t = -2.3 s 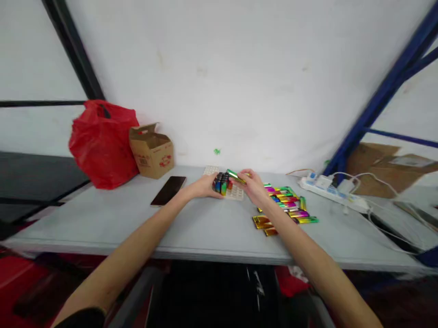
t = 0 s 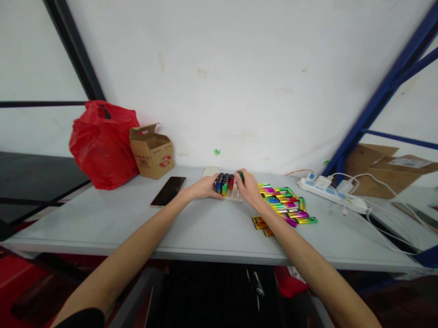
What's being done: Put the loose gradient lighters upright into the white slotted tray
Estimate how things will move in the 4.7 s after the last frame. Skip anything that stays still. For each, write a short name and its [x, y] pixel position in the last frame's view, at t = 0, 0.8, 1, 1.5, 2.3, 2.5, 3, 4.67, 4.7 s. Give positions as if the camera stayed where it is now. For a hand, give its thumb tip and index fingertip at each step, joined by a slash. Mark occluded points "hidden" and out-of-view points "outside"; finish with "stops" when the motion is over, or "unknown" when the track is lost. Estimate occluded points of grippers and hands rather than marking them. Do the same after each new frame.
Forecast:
green-gold gradient lighter: [242, 178] [233, 185] stops
right hand: [235, 173]/[233, 176] [226, 189]/[230, 189] [225, 187]/[234, 191] [227, 188]/[235, 191] [247, 183]/[245, 178] [248, 181]/[248, 184] [253, 184]/[256, 183] unknown

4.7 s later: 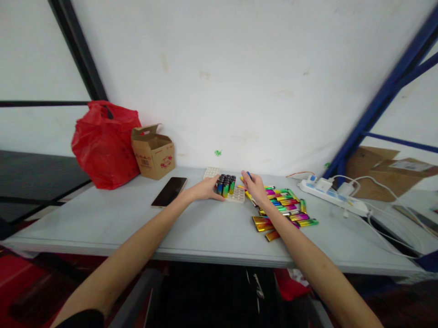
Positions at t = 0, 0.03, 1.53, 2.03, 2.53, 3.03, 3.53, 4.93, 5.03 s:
blue-gold gradient lighter: hidden hidden [239, 178] [236, 184] [233, 187] stops

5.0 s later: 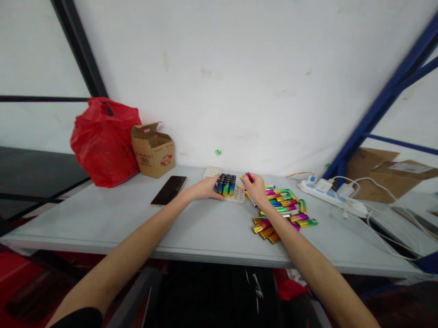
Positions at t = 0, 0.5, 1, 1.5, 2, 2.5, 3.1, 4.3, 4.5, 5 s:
red-gold gradient lighter: [250, 179] [242, 180] [236, 186] [233, 189] stops
right hand: [242, 174]/[248, 185] [235, 178]/[235, 183] [227, 188]/[232, 188] [224, 191]/[235, 192] [223, 194]/[234, 194] [246, 183]/[243, 181] [249, 176]/[246, 172] unknown

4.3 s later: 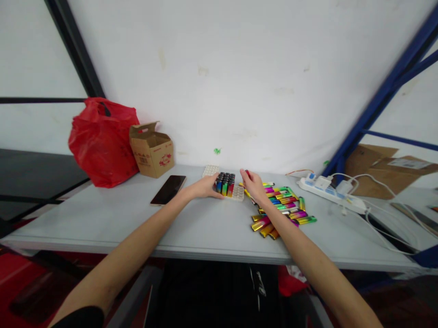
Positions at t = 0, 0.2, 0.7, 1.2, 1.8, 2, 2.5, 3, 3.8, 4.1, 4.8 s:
red-gold gradient lighter: [248, 176] [249, 177] [248, 178] [246, 176] [241, 177] [237, 182] stops
purple-gold gradient lighter: hidden hidden hidden hidden hidden hidden hidden [246, 186] [250, 177] [251, 177] [250, 173]

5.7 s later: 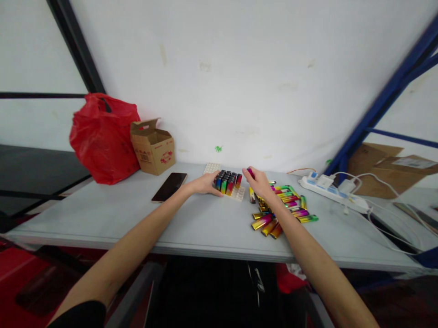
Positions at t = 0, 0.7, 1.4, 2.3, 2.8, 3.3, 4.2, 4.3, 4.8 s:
purple-gold gradient lighter: [251, 174] [241, 179] [238, 182] [238, 182] [238, 182] [238, 182] [238, 182] [238, 182] hidden
silver-gold gradient lighter: hidden hidden hidden [250, 180] [246, 168] [252, 170] [249, 171] [250, 169] [240, 179]
right hand: [243, 170]/[247, 178] [239, 179]/[238, 178] [237, 183]/[245, 189] [249, 176]/[249, 175] [246, 168]/[254, 168] [246, 164]/[248, 174] [243, 168]/[244, 175] [246, 167]/[245, 168] [239, 176]/[239, 175]

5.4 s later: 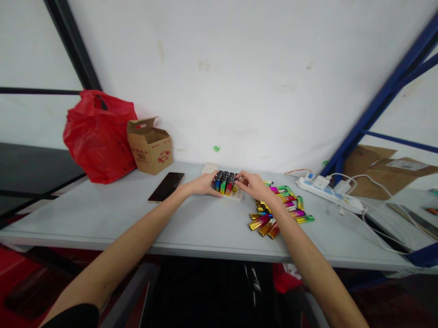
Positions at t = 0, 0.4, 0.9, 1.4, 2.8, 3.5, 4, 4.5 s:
silver-gold gradient lighter: hidden hidden hidden [260, 183] [244, 180] [242, 178] [240, 179] [238, 184]
right hand: [235, 183]/[234, 181] [233, 182]/[237, 181] [263, 173]/[258, 169] [262, 182]/[258, 181] [242, 167]/[245, 181] [239, 169]/[239, 172] [234, 180]/[236, 178] [234, 183]/[237, 183]

